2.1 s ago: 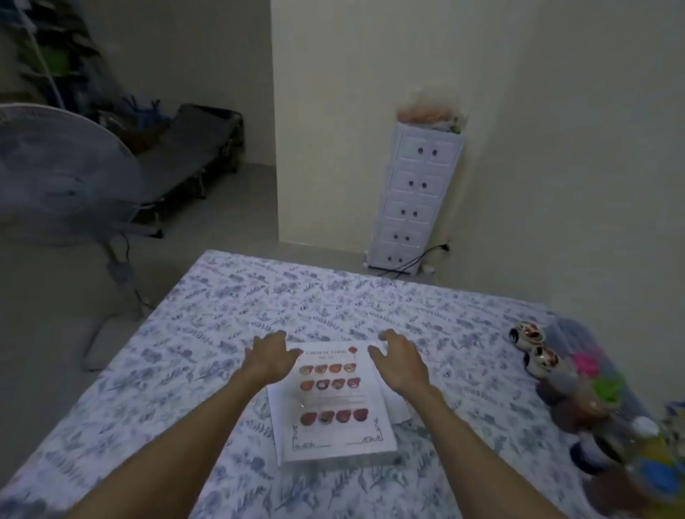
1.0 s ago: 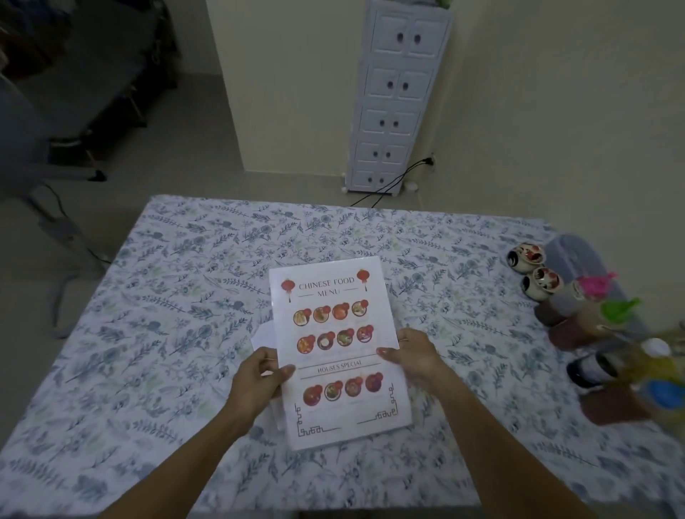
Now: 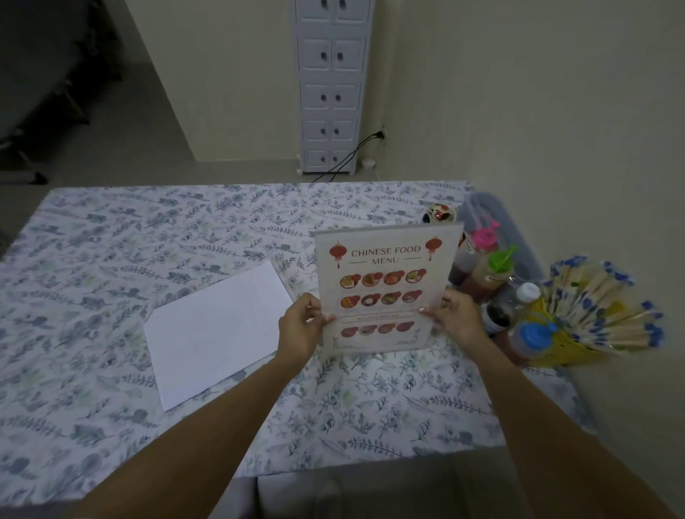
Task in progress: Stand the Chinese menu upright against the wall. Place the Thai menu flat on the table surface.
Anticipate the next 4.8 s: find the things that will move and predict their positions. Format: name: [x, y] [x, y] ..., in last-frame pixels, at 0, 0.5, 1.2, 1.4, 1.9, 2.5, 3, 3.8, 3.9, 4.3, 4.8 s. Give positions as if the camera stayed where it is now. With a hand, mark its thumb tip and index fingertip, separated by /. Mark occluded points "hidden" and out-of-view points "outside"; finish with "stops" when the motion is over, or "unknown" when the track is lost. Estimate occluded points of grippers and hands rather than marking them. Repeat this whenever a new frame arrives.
Thai food menu in clear stand: [219, 333] [219, 333] [219, 333] [219, 333] [219, 333] [275, 344] [248, 341] [236, 280] [225, 271] [194, 288] [182, 296]
left hand: [330, 313]/[320, 316] [330, 313]/[320, 316] [305, 329]/[305, 297] [277, 334]/[278, 299] [188, 320]/[195, 288] [190, 303]/[190, 286] [160, 298]/[167, 294] [126, 265]/[129, 266] [120, 269]/[113, 270] [95, 300]/[93, 301] [96, 314]/[94, 314]
right hand: [420, 311]/[422, 297] [420, 313]/[422, 300] [393, 346]/[428, 324] [349, 359]/[387, 336] [221, 361]/[263, 344] [208, 360]/[252, 355] [232, 367]/[247, 339] [234, 290]/[235, 288] [227, 285]/[224, 286] [219, 295]/[219, 300] [222, 305]/[228, 311]

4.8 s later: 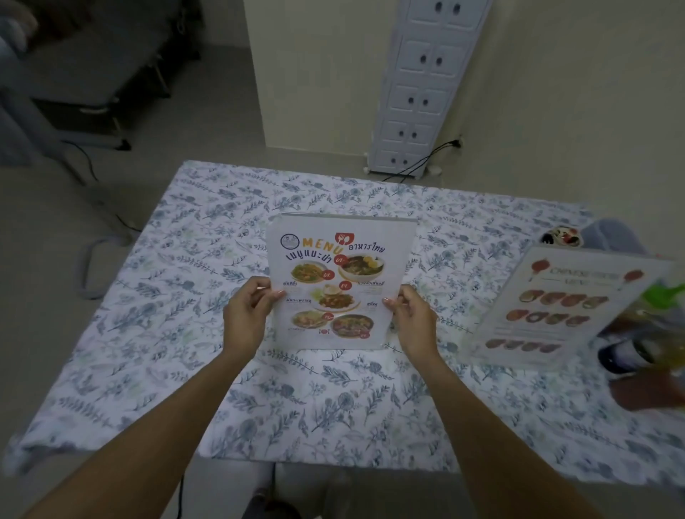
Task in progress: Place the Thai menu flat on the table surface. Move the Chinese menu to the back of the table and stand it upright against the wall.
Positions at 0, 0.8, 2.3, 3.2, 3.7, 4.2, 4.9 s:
Chinese food menu in clear stand: [553, 309] [553, 309] [546, 304] [584, 153] [571, 171] stops
left hand: [278, 290]/[278, 290] [330, 357]/[310, 313] [493, 310]/[496, 312] [541, 164]/[551, 161] [534, 178]/[541, 176] [535, 176]/[532, 178] [567, 200]/[536, 174]
right hand: [387, 299]/[389, 306] [386, 345]/[411, 314] [584, 320]/[596, 328] [615, 167]/[618, 175] [594, 187]/[597, 191] [597, 185]/[600, 192] [611, 201]/[631, 186]

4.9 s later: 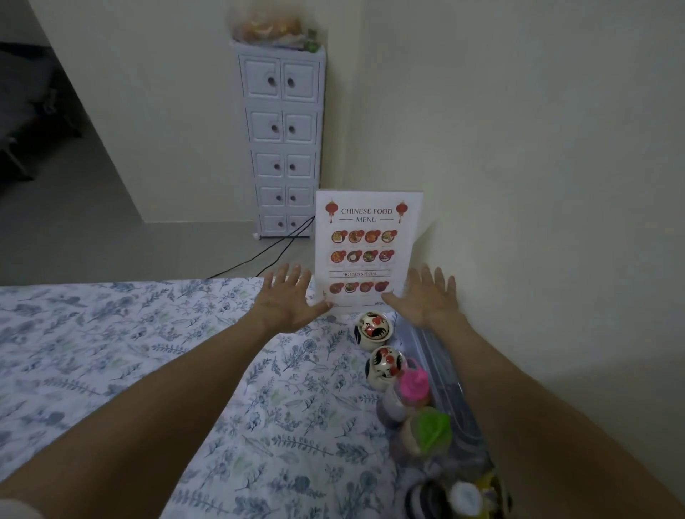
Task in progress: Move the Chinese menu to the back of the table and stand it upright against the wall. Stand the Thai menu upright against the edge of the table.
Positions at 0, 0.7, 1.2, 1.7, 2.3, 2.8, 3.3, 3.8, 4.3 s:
left hand: [329, 300]/[306, 266] outside/[101, 449] outside outside outside outside outside outside outside
right hand: [383, 292]/[413, 266] outside/[310, 465] outside outside outside outside outside outside outside

